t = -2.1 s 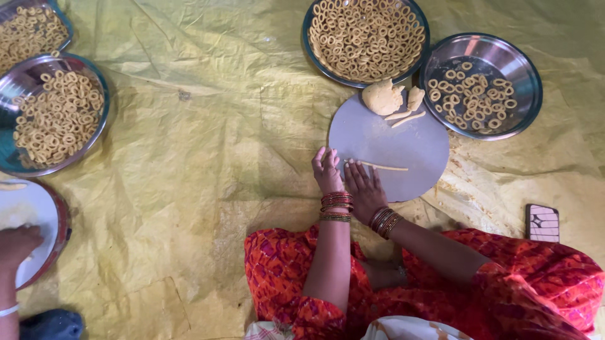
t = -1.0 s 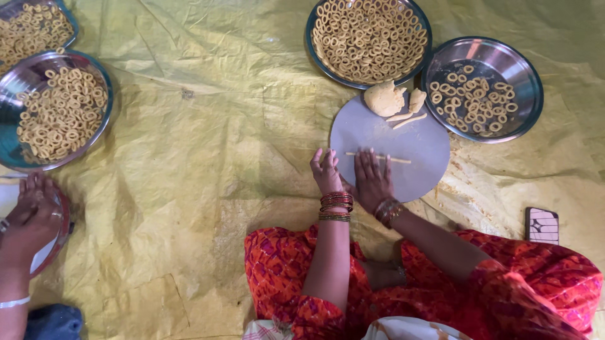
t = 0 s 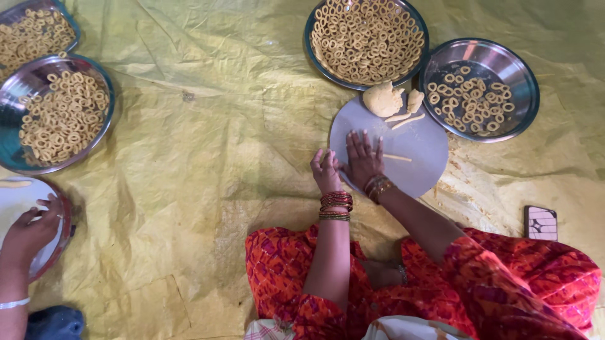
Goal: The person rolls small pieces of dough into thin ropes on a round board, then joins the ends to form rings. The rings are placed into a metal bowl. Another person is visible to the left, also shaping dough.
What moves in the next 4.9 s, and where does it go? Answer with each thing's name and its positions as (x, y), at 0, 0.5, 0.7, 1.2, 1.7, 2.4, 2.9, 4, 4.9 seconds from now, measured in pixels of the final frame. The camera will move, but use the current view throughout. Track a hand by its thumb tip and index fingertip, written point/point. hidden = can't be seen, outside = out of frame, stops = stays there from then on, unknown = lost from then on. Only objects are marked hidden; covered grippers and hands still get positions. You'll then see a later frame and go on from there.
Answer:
long thin dough rope: (380, 156) (378, 171) (379, 164) (378, 176) (381, 170) (381, 175) (383, 160) stops
right hand: (341, 166)/(350, 135) (353, 203)/(364, 168) (358, 184)/(375, 151) (359, 211)/(372, 175) (361, 195)/(379, 162) (367, 205)/(383, 170) (370, 176)/(393, 146) (375, 174)/(397, 144) (355, 162)/(376, 132)

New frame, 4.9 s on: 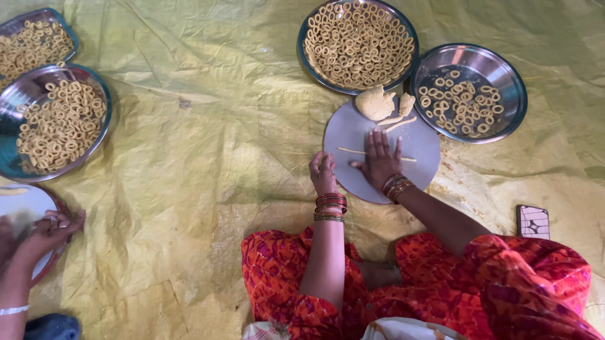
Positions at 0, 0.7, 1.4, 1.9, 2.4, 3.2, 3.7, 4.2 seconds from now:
long thin dough rope: (377, 155) (377, 157) (379, 157) (378, 161) (376, 170) (382, 159) (377, 169) (381, 164)
right hand: (351, 163)/(370, 132) (348, 175)/(363, 144) (378, 171)/(401, 143) (379, 180)/(398, 152) (379, 202)/(393, 170) (390, 176)/(413, 149) (391, 196)/(406, 168) (394, 194)/(411, 165)

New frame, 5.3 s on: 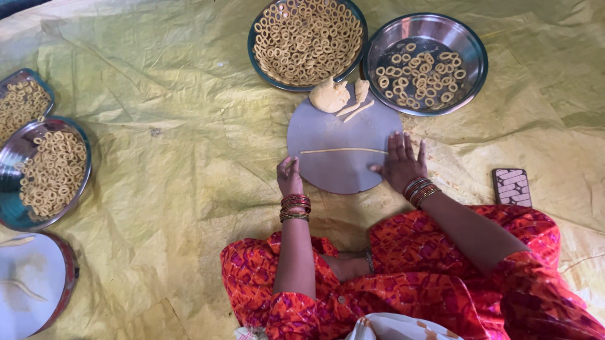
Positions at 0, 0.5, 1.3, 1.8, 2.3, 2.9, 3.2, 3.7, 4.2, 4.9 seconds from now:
long thin dough rope: (353, 149) (354, 150) (349, 153) (347, 153) (342, 150) (348, 169) stops
left hand: (295, 157)/(289, 156) (299, 159)/(290, 155) (303, 164)/(301, 154) (299, 161)/(299, 158) (316, 163)/(312, 157) (324, 164)/(325, 160) (329, 164)/(328, 161) (330, 164)/(326, 160) (327, 178)/(331, 165) (328, 173)/(329, 168)
right hand: (371, 166)/(391, 134) (370, 169)/(391, 144) (368, 183)/(386, 153) (367, 179)/(381, 148) (355, 170)/(354, 147) (347, 177)/(340, 169) (346, 173)/(344, 164) (341, 179)/(337, 172) (341, 174)/(342, 169) (348, 170)/(344, 165)

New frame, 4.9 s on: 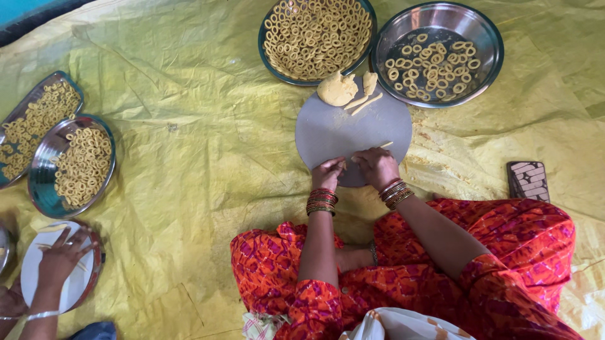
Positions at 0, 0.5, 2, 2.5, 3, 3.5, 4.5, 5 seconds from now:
long thin dough rope: (359, 157) (356, 159) (363, 156) (364, 161) (360, 166) (355, 164) (345, 167) (344, 165)
small dough ring: hidden (346, 166) (349, 162) (411, 113) hidden hidden hidden hidden
left hand: (343, 164)/(344, 158) (344, 162)/(343, 154) (342, 159)/(340, 150) (341, 161)/(338, 158) (339, 162)/(344, 152) (338, 162)/(337, 157) (335, 160)/(333, 153) (339, 164)/(340, 160)
right hand: (359, 160)/(356, 155) (364, 160)/(356, 145) (359, 160)/(354, 159) (425, 113)/(419, 101) (371, 148)/(365, 134) (363, 158)/(358, 146) (349, 169)/(347, 164) (350, 166)/(349, 161)

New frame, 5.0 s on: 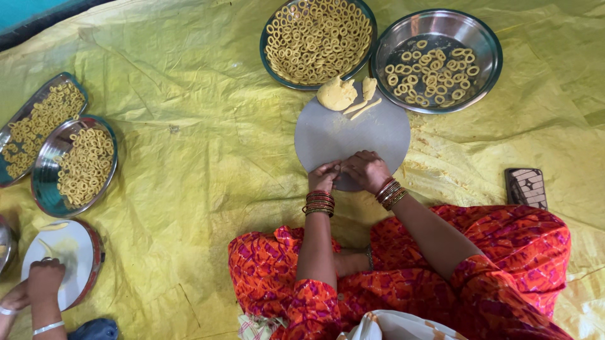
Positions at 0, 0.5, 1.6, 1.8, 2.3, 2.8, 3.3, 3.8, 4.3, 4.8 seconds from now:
long thin dough rope: (342, 168) (350, 163) (354, 166) (354, 166) (348, 163) (348, 163) (351, 154) (344, 160) (343, 163) (347, 165)
right hand: (348, 169)/(347, 164) (355, 162)/(350, 154) (407, 124)/(399, 117) (413, 123)/(390, 119) (357, 167)/(355, 159) (353, 164)/(352, 159) (361, 154)/(361, 148) (359, 166)/(350, 160) (350, 165)/(347, 160) (355, 163)/(350, 158)

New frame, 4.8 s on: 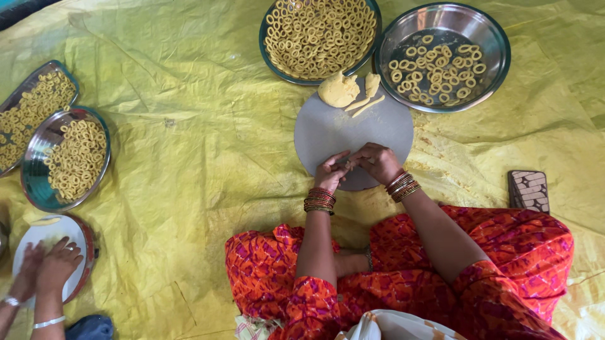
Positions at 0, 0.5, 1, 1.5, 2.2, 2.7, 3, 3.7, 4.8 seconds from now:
long thin dough rope: (350, 163) (359, 156) (358, 151) (361, 150) (365, 149) (365, 149) (365, 149) (365, 149) hidden
small dough ring: hidden (347, 164) (354, 164) (352, 165) (400, 108) (438, 61) (463, 31) stops
left hand: (350, 165)/(349, 152) (347, 163)/(346, 153) (347, 158)/(349, 149) (350, 160)/(347, 150) (342, 156)/(341, 151) (342, 158)/(338, 153) (342, 160)/(340, 156) (338, 157)/(335, 147) (339, 169)/(336, 151)
right hand: (358, 161)/(353, 157) (367, 156)/(361, 147) (360, 157)/(354, 163) (360, 163)/(354, 160) (379, 147)/(371, 140) (371, 153)/(374, 138) (365, 146)/(367, 132) (377, 113)/(376, 104) (341, 174)/(363, 141)

